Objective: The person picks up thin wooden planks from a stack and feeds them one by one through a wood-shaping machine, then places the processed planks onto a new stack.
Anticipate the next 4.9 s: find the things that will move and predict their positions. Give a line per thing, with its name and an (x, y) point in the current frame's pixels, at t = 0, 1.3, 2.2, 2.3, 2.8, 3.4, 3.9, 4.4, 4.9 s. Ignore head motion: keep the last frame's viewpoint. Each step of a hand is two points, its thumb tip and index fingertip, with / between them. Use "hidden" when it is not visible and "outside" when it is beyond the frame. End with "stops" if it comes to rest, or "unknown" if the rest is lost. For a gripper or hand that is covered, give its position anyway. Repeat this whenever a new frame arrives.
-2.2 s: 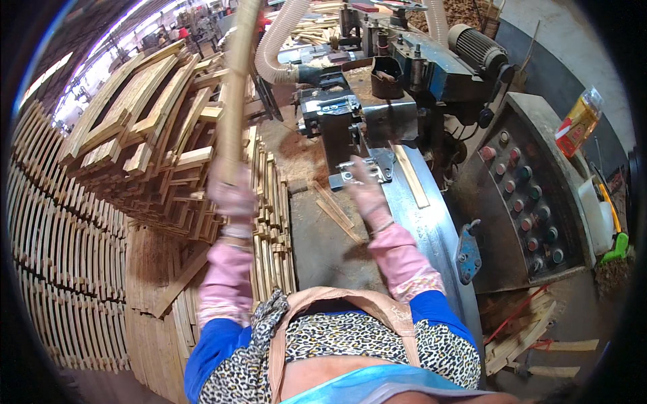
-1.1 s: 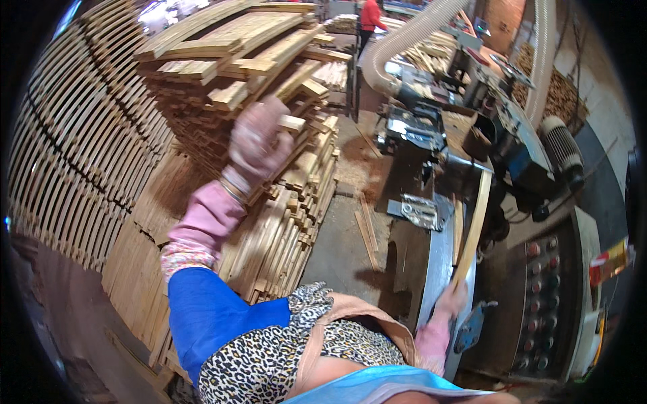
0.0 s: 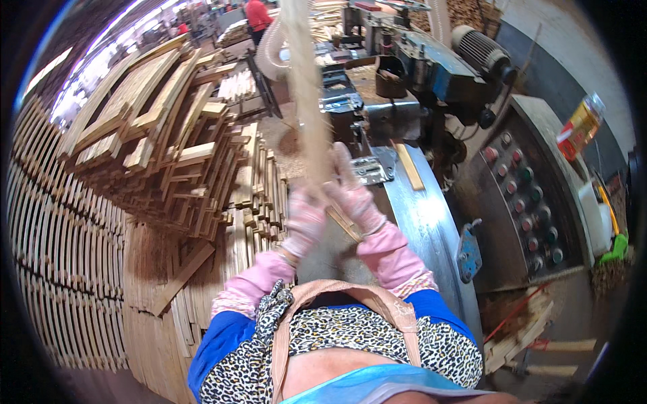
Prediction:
pair of curved wooden planks: (306, 101) (429, 229) (406, 161) (406, 161) hidden hidden hidden hidden hidden
pair of curved wooden planks: (103, 125) (92, 133) (302, 140) (334, 137) (423, 197) (422, 213) (413, 180) (411, 160) hidden
pair of curved wooden planks: hidden hidden hidden hidden (140, 75) (134, 70) (143, 62) (382, 151) (429, 168)
left hand: (324, 198)/(311, 180) (123, 124)/(118, 108) (304, 42)/(304, 36) (306, 56)/(310, 56) (325, 151)/(315, 123) (157, 92)/(149, 74) (113, 94)/(125, 91) (362, 250)/(361, 223) (311, 214)/(306, 193)
right hand: (331, 181)/(347, 148) (444, 291)/(450, 286) (343, 221)/(355, 187) (357, 231)/(372, 201) (435, 262)/(447, 251) (434, 283)/(442, 272) (425, 219)/(429, 213) (383, 237)/(406, 213) (430, 232)/(445, 220)

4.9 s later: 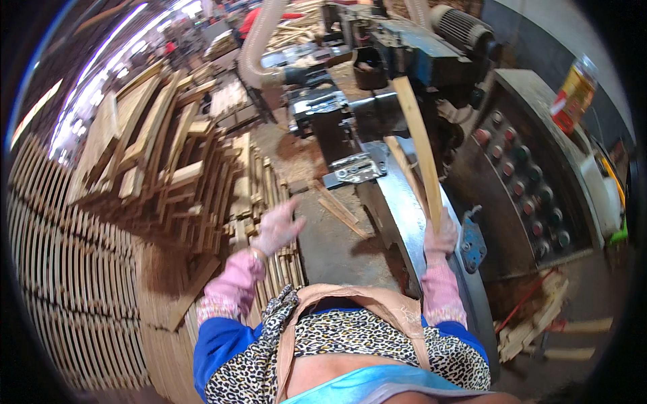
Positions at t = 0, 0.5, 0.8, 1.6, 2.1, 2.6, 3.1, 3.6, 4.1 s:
pair of curved wooden planks: (422, 157) (419, 201) (420, 211) hidden hidden hidden hidden hidden hidden
pair of curved wooden planks: (109, 116) (105, 117) (94, 129) (401, 171) (416, 136) (429, 221) (403, 166) (390, 153) hidden
pair of curved wooden planks: hidden hidden hidden (104, 130) (104, 130) (100, 130) (93, 137) (245, 104) (431, 216)
left hand: (304, 219)/(297, 198) (134, 127)/(123, 116) (101, 121)/(98, 122) (358, 259)/(357, 232) (289, 204)/(281, 181) (118, 143)/(99, 137) (91, 146)/(87, 146) (304, 204)/(275, 182) (319, 260)/(316, 240)
right hand: (431, 223)/(445, 208) (440, 262)/(447, 252) (443, 269)/(451, 256) (406, 254)/(426, 233) (424, 196)/(437, 186) (446, 279)/(455, 268) (418, 203)/(423, 193) (294, 195)/(304, 154) (444, 283)/(454, 270)

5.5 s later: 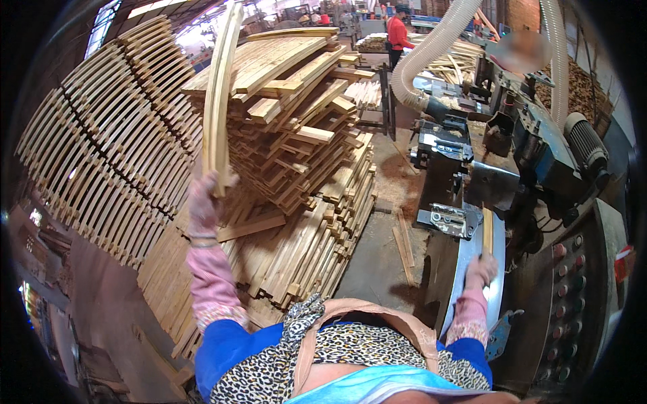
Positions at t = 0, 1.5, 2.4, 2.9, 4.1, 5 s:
pair of curved wooden planks: (217, 96) (417, 199) (420, 175) (474, 274) (482, 293) (489, 213)
curved wooden plank: (223, 96) (503, 211) (487, 241) hidden hidden hidden
pair of curved wooden planks: (291, 33) (291, 33) (291, 33) (291, 33) (286, 33) (458, 253)
left hand: (216, 169)/(213, 150) (400, 274)/(408, 266) (398, 242)/(401, 250) (441, 334)/(444, 332) (328, 32)/(325, 28) (393, 295)/(408, 281)
right hand: (473, 253)/(480, 246) (483, 273)/(493, 270) (470, 274)/(478, 272) (431, 354)/(450, 344) (461, 354)/(468, 353) (438, 312)/(451, 297)

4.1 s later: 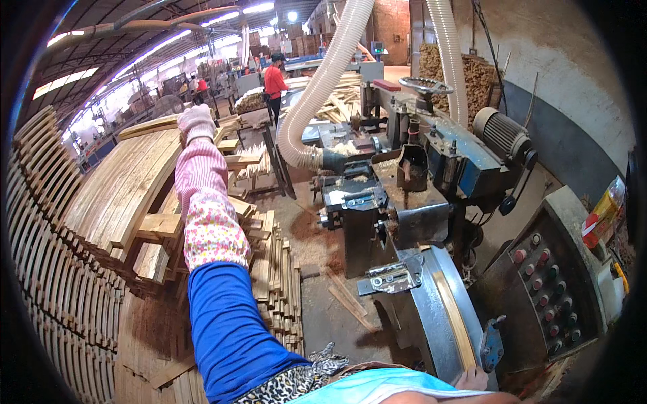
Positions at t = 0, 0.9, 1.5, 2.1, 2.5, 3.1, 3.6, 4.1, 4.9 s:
pair of curved wooden planks: (455, 318) (431, 254) hidden hidden hidden hidden hidden hidden hidden
pair of curved wooden planks: (154, 125) (418, 307) (442, 242) (456, 334) (436, 271) (430, 254) hidden hidden hidden
pair of curved wooden planks: hidden (168, 169) (168, 169) (175, 155) (239, 135) (444, 341) (441, 239) (450, 330) (436, 270)
pair of curved wooden planks: hidden hidden hidden hidden (138, 187) (138, 187) (138, 187) (144, 169) (396, 271)
left hand: (198, 113)/(195, 107) (372, 370)/(379, 351) (335, 269)/(343, 246) (162, 191)/(156, 172) (238, 145)/(229, 130) (374, 342)/(370, 329) (342, 264)/(338, 236) (134, 189)/(133, 177) (414, 321)/(406, 304)
right hand: (464, 370)/(470, 366) (424, 360)/(428, 341) (443, 304)/(456, 291) (464, 392)/(471, 386) (431, 300)/(436, 295) (451, 393)/(462, 380) (445, 295)/(455, 284) (460, 387)/(468, 379) (423, 340)/(430, 326)

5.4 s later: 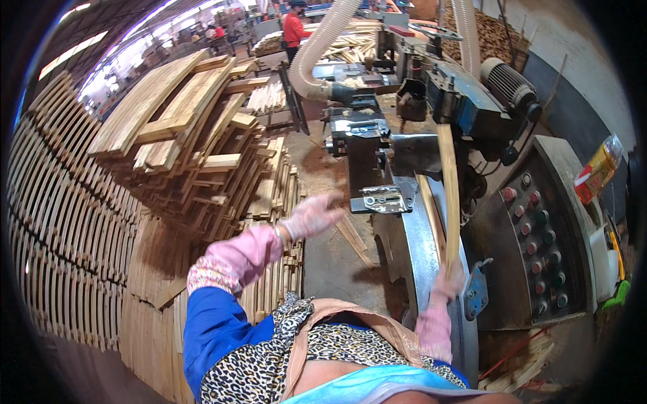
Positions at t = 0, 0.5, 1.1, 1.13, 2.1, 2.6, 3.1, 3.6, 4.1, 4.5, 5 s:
pair of curved wooden planks: (448, 202) (436, 241) (432, 204) (431, 204) hidden hidden hidden hidden hidden hidden hidden
pair of curved wooden planks: (150, 99) (164, 90) (220, 43) (231, 50) (445, 174) (443, 274) (429, 203) (429, 186) hidden hidden hidden
pair of curved wooden planks: hidden hidden (143, 102) (143, 102) (143, 102) (153, 94) (202, 52) (419, 220) (441, 177) (435, 247) (431, 211)
pair of curved wooden planks: hidden hidden hidden hidden hidden hidden hidden (209, 99) (209, 99) (222, 81) (294, 78)
left hand: (342, 213)/(339, 194) (174, 96)/(169, 82) (218, 66)/(218, 67) (238, 71)/(238, 70) (335, 199)/(335, 183) (144, 116)/(140, 109) (202, 67)/(202, 66) (375, 249)/(375, 234) (315, 160)/(310, 142) (219, 87)/(216, 83) (274, 108)/(270, 103)
right hand: (443, 265)/(458, 258) (442, 317)/(452, 308) (432, 237)/(441, 232) (429, 232)/(437, 226) (440, 233)/(456, 227) (442, 333)/(455, 325) (432, 237)/(442, 227) (424, 297)/(435, 285) (435, 240)/(451, 229) (438, 315)/(448, 304) (434, 253)/(444, 245)

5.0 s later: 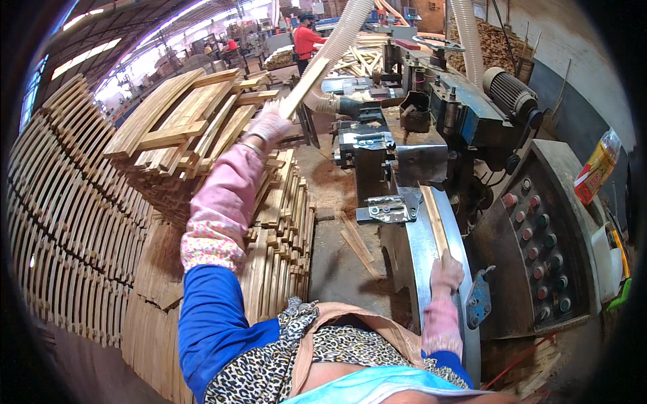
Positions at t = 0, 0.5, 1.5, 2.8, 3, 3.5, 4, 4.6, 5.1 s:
pair of curved wooden planks: (435, 220) (432, 204) hidden hidden hidden hidden hidden hidden hidden
pair of curved wooden planks: (301, 91) (413, 211) (437, 253) hidden hidden hidden hidden hidden hidden
pair of curved wooden planks: (197, 113) (197, 113) (211, 104) (449, 275) (450, 205) (444, 254) (435, 220) hidden hidden
pair of curved wooden planks: hidden hidden hidden (213, 126) (213, 126) (225, 111) (286, 106) (435, 250) (444, 187)
left hand: (284, 120)/(280, 115) (405, 229)/(405, 219) (211, 101)/(204, 100) (367, 255)/(366, 252) (351, 220)/(348, 211) (227, 118)/(222, 113) (259, 137)/(261, 126) (409, 264)/(411, 253) (343, 198)/(339, 183)
right hand: (438, 263)/(448, 254) (408, 290)/(427, 269) (437, 329)/(448, 319) (443, 341)/(461, 330) (443, 275)/(459, 265) (440, 328)/(456, 317) (440, 260)/(449, 247) (419, 325)/(435, 311) (442, 255)/(457, 243)

